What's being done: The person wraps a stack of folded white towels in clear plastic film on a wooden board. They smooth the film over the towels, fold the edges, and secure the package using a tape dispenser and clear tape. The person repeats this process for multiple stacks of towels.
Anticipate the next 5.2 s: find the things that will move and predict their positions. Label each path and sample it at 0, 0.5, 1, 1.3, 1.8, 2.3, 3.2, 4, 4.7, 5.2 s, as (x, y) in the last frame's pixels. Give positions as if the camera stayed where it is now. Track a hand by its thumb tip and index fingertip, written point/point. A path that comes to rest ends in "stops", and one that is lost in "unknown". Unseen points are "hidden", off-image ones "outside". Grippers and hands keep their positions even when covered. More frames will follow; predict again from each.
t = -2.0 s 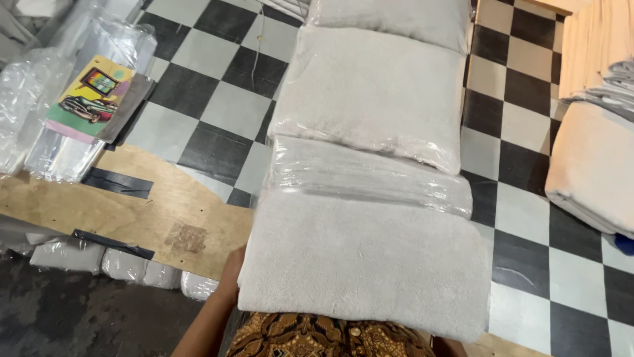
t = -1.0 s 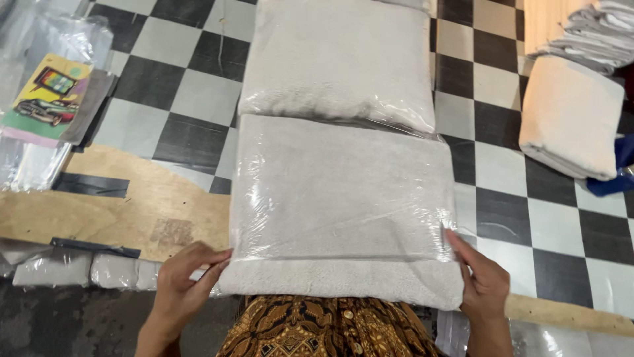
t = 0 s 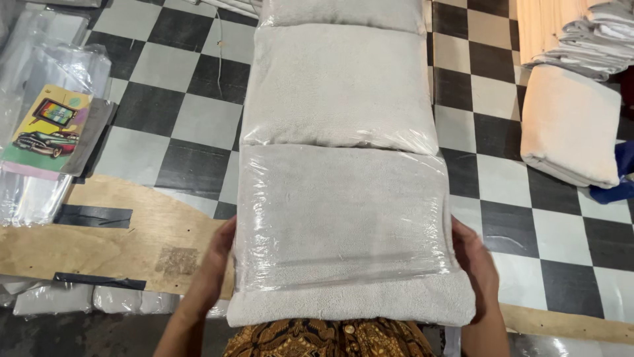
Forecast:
white towel bundle in clear plastic: (343, 154) (353, 129) (350, 140) (349, 141) (348, 147) (351, 149) (345, 140) (347, 150) (340, 131) (345, 121)
left hand: (228, 230)/(240, 212) (265, 202)/(280, 205) (258, 239)/(269, 239) (270, 229)/(277, 234) (262, 267)/(267, 270) (242, 307)/(244, 309) (293, 244)/(298, 193) (222, 266)/(216, 243) (251, 265)/(257, 261) (257, 273)/(264, 272)
right hand: (484, 246)/(484, 229) (450, 238)/(455, 227) (422, 255)/(430, 250) (416, 255)/(423, 250) (407, 267)/(413, 261) (403, 274)/(406, 269) (424, 239)/(446, 199) (457, 275)/(464, 274) (390, 270)/(395, 272) (390, 273)/(394, 282)

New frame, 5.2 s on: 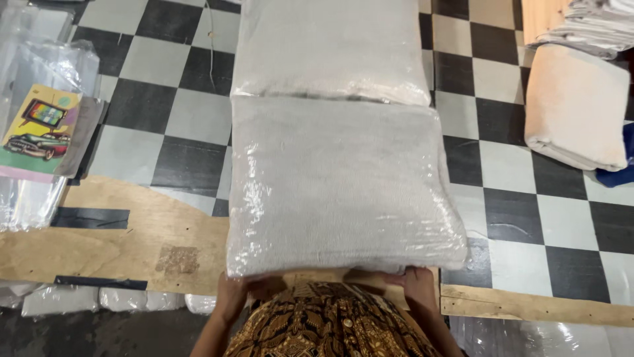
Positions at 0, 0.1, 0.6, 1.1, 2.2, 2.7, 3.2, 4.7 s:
white towel bundle in clear plastic: (337, 124) (336, 127) (334, 117) (326, 147) (333, 139) (330, 148) stops
left hand: (258, 281)/(266, 280) (244, 279)/(249, 274) (213, 167)/(249, 135) (213, 207)/(242, 206) (217, 174)/(250, 168) (238, 238)/(255, 235) (247, 293)/(262, 293) (294, 267)/(299, 246)
right hand: (392, 273)/(396, 281) (411, 276)/(403, 281) (450, 169)/(431, 150) (438, 212)/(428, 203) (436, 225)/(432, 226) (425, 230)/(422, 233) (414, 250)/(412, 257) (393, 271)/(402, 251)

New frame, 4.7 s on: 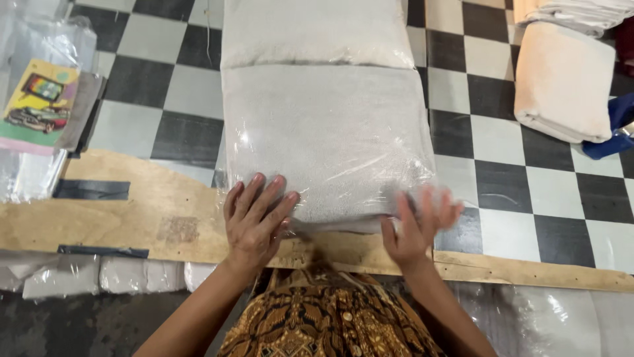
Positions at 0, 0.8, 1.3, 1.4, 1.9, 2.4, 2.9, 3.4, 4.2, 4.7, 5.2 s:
white towel bundle in clear plastic: (322, 99) (315, 94) (327, 91) (335, 94) (348, 81) (335, 75) (329, 65) (324, 73) (303, 74) (300, 66) (339, 46)
left hand: (291, 214)/(295, 193) (403, 217)/(418, 203) (306, 226)/(315, 190) (231, 199)/(204, 163) (256, 190)/(267, 206) (251, 214)/(246, 202) (322, 172)/(338, 135) (322, 181)/(338, 161) (421, 200)/(430, 187) (431, 225)/(449, 197) (290, 159)/(312, 134)
right hand: (386, 220)/(395, 201) (333, 183)/(351, 161) (329, 214)/(335, 198) (320, 220)/(322, 210) (301, 196)/(301, 196) (301, 207)/(298, 208) (306, 181)/(314, 170) (290, 146)/(307, 126) (350, 186)/(384, 175) (321, 197)/(345, 178) (303, 188)/(316, 172)

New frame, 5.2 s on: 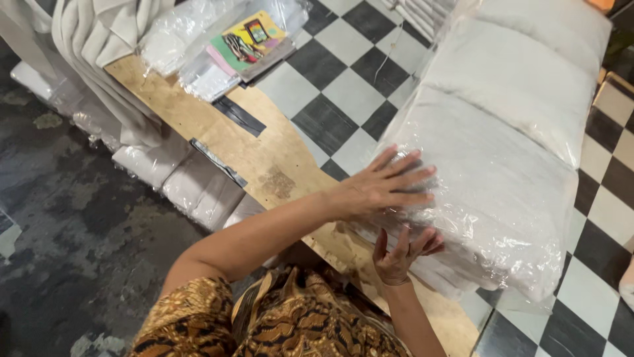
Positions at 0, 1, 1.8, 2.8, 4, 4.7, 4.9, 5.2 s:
white towel bundle in clear plastic: (495, 139) (488, 164) (475, 175) (458, 134) (466, 127) (480, 168) (479, 170) (465, 190)
left hand: (399, 204)/(442, 197) (358, 224)/(347, 169) (335, 236)/(340, 237) (510, 314)/(499, 301) (411, 88)/(407, 79) (411, 132)/(413, 126) (360, 159)/(365, 157) (348, 209)/(350, 210)
right hand: (381, 232)/(406, 226) (380, 250)/(389, 241) (385, 225)/(367, 219) (413, 255)/(437, 254) (559, 192)/(523, 176) (552, 281)/(519, 265) (541, 291)/(515, 279) (507, 305)/(492, 299)

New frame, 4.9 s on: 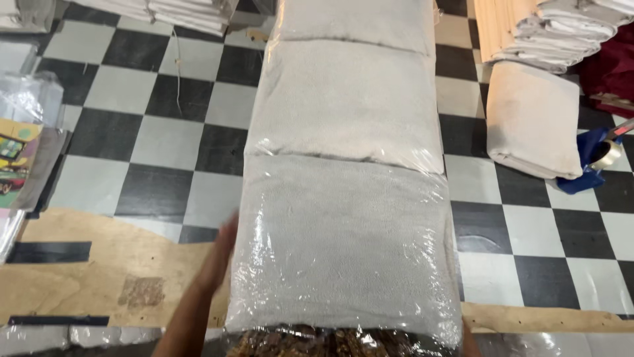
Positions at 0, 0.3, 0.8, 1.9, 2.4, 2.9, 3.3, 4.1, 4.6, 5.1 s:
white towel bundle in clear plastic: (345, 164) (350, 178) (351, 149) (352, 149) (353, 149) (365, 137) (360, 154) (368, 154) (391, 149) (388, 137)
left hand: (225, 221)/(238, 205) (256, 259)/(263, 251) (258, 285)/(270, 277) (391, 268)/(396, 263) (405, 224)/(434, 204) (421, 269)/(436, 246) (375, 330)/(398, 249) (315, 251)/(332, 229) (308, 250)/(293, 226) (293, 252)/(297, 260)
right hand: (451, 239)/(430, 233) (437, 256)/(425, 254) (416, 269)/(413, 270) (398, 269)/(393, 275) (378, 255)/(378, 246) (356, 220)/(370, 203) (342, 241)/(361, 226) (300, 205)/(311, 195) (325, 245)/(321, 241) (319, 219)/(312, 214)

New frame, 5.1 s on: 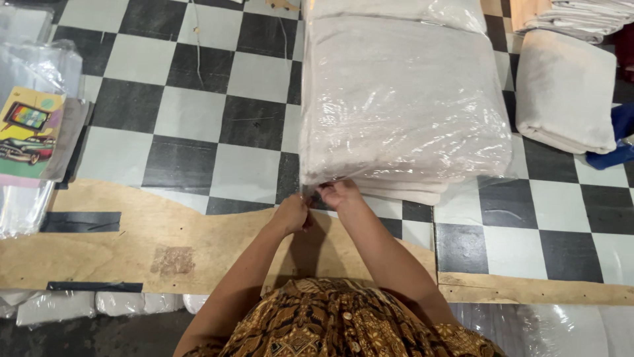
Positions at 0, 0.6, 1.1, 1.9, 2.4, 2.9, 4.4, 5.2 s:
white towel bundle in clear plastic: (401, 84) (375, 88) (364, 61) (397, 57) (377, 35) (384, 45) (361, 100) (358, 100)
left hand: (305, 201)/(310, 210) (439, 212)/(481, 178) (470, 182)/(468, 177) (370, 73)/(363, 20) (381, 69)/(345, 20) (325, 92)/(336, 52) (387, 190)/(392, 194) (382, 199)/(379, 197)
right hand: (330, 174)/(323, 170) (404, 196)/(416, 187) (373, 156)/(392, 142) (493, 166)/(485, 147) (408, 33)/outside (429, 66)/(433, 37) (433, 187)/(427, 184) (437, 192)/(427, 195)

